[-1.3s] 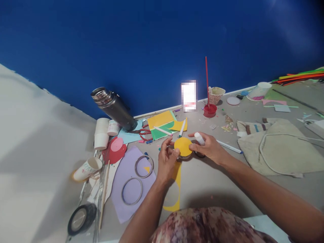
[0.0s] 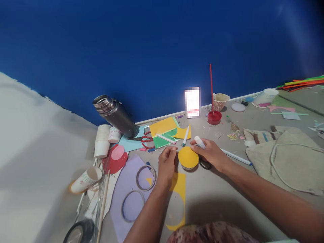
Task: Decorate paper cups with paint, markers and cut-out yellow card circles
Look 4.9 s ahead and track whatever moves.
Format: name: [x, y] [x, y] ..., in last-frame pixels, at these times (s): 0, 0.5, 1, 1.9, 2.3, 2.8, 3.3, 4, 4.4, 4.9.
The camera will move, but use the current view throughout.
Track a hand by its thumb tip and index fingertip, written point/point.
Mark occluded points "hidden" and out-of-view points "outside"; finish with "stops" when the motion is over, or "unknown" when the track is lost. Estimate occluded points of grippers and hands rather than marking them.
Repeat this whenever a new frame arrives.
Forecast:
small white-capped glue bottle: [200, 142] [200, 147] [203, 147] [201, 153] [200, 155] [201, 151] [200, 147] [201, 156] [207, 160] [205, 160]
left hand: [179, 146]/[178, 151] [178, 146]/[180, 150] [177, 152]/[178, 148] [183, 166]/[180, 156] [181, 167]/[179, 160] [183, 164]/[179, 156] [186, 164]/[181, 152] [186, 165]/[183, 152] [188, 167]/[183, 149] [184, 165]/[181, 150]
right hand: [189, 147]/[189, 145] [190, 150]/[190, 148] [192, 148]/[192, 147] [191, 162]/[189, 148] [190, 165]/[187, 149] [191, 158]/[189, 148] [189, 152]/[188, 147] [190, 158]/[184, 154] [195, 160]/[188, 152] [195, 160]/[188, 150]

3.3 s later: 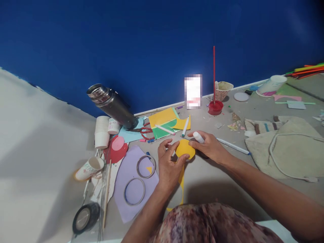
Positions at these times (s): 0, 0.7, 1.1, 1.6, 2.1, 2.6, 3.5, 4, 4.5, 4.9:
yellow card circle: [185, 149] [185, 150] [186, 150] [185, 150] [185, 149] [185, 149] [143, 145] [129, 144] [127, 148] [127, 148]
printed paper cup: hidden hidden hidden hidden hidden hidden [154, 149] [134, 149] [130, 155] [130, 155]
small white-capped glue bottle: [198, 138] [199, 146] [205, 150] [204, 150] [201, 150] [202, 148] [206, 138] [204, 140] [206, 140] [202, 147]
left hand: [184, 154]/[179, 142] [185, 154]/[182, 143] [186, 156]/[182, 140] [183, 154]/[180, 140] [177, 153]/[178, 146] [180, 155]/[175, 142] [150, 150]/[134, 139] [136, 147]/[117, 139] unknown
right hand: [188, 142]/[187, 138] [189, 148]/[183, 144] [194, 150]/[187, 142] [193, 150]/[186, 141] [191, 151]/[186, 143] [191, 148]/[187, 136] [195, 139]/[192, 136] [193, 140]/[192, 138] [194, 141]/[193, 139] [194, 146]/[192, 144]

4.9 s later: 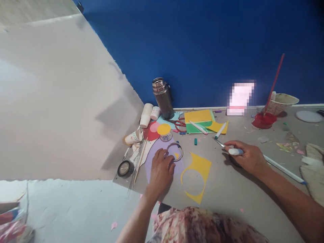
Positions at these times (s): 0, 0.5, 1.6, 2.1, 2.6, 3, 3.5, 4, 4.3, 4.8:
small white-capped glue bottle: [236, 152] [228, 156] [230, 156] [228, 155] [228, 157] [227, 156] [239, 149] [240, 146] [232, 153] [260, 123]
plain white paper cup: [147, 111] [147, 111] [147, 111] [145, 113] [139, 113] [137, 109] [190, 131] [216, 140] [210, 144] [198, 138]
left hand: [171, 163]/[175, 159] [172, 165]/[178, 167] [145, 114]/[142, 110] [150, 104]/[149, 101] [141, 103]/[140, 100] [138, 98]/[136, 94] [175, 127]/[176, 131] [206, 145]/[203, 130] [211, 150]/[201, 128] [200, 141]/[192, 127]
right hand: [226, 148]/[223, 147] [222, 151]/[218, 150] [224, 152]/[219, 151] [223, 149]/[219, 151] [222, 151]/[218, 152] [221, 152]/[218, 152] [224, 144]/[225, 150] [223, 149]/[222, 147] [216, 156]/[215, 142] [246, 123]/[243, 129]

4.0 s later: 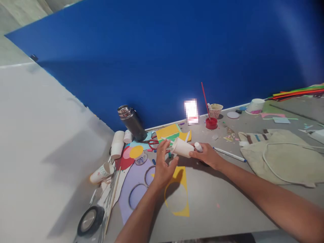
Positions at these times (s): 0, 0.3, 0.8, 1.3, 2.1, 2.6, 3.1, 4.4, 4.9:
small white-capped glue bottle: [198, 147] [196, 155] [207, 126] [199, 136] stops
plain white paper cup: [183, 148] [180, 154] [169, 151] [170, 151] [171, 149] [180, 154] [164, 150] [169, 156] [170, 156]
white marker with blue end: [229, 154] [229, 154] [229, 154] [229, 154] [229, 154] [229, 154] [226, 152] [213, 149] [204, 153]
left hand: [175, 155]/[170, 142] [180, 158]/[169, 141] [170, 153]/[163, 143] [168, 154]/[163, 143] [166, 152]/[173, 149] [184, 165]/[175, 150] [170, 152]/[166, 146] [165, 152]/[174, 149] [166, 150]/[174, 148]
right hand: [188, 154]/[189, 153] [186, 162]/[183, 150] [199, 128]/[201, 134] [195, 139]/[200, 142] [199, 155]/[196, 154] [182, 156]/[182, 150] [230, 149]/[230, 153] [216, 150]/[217, 151] unknown

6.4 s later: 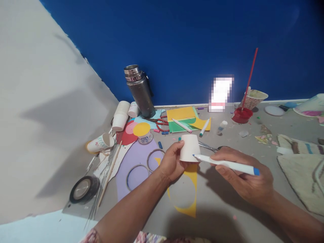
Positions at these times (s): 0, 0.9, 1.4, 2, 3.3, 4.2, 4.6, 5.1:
white marker with blue end: [227, 164] [229, 164] [230, 160] [229, 167] [232, 164] [232, 165] [232, 169] [235, 167]

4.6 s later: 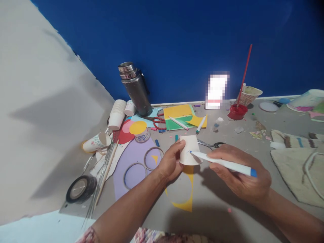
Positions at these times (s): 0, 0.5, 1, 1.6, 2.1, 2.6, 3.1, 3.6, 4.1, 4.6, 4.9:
white marker with blue end: [224, 163] [226, 161] [228, 161] [230, 161] [229, 161] [230, 162] [231, 164] [233, 166] [233, 168] stops
right hand: [211, 162]/[208, 159] [213, 159]/[209, 158] [214, 159]/[211, 158] [215, 159]/[212, 158] [216, 158]/[213, 158] [215, 159]/[214, 158] [217, 160]/[215, 159] [218, 161]/[215, 162] [218, 162]/[214, 165] stops

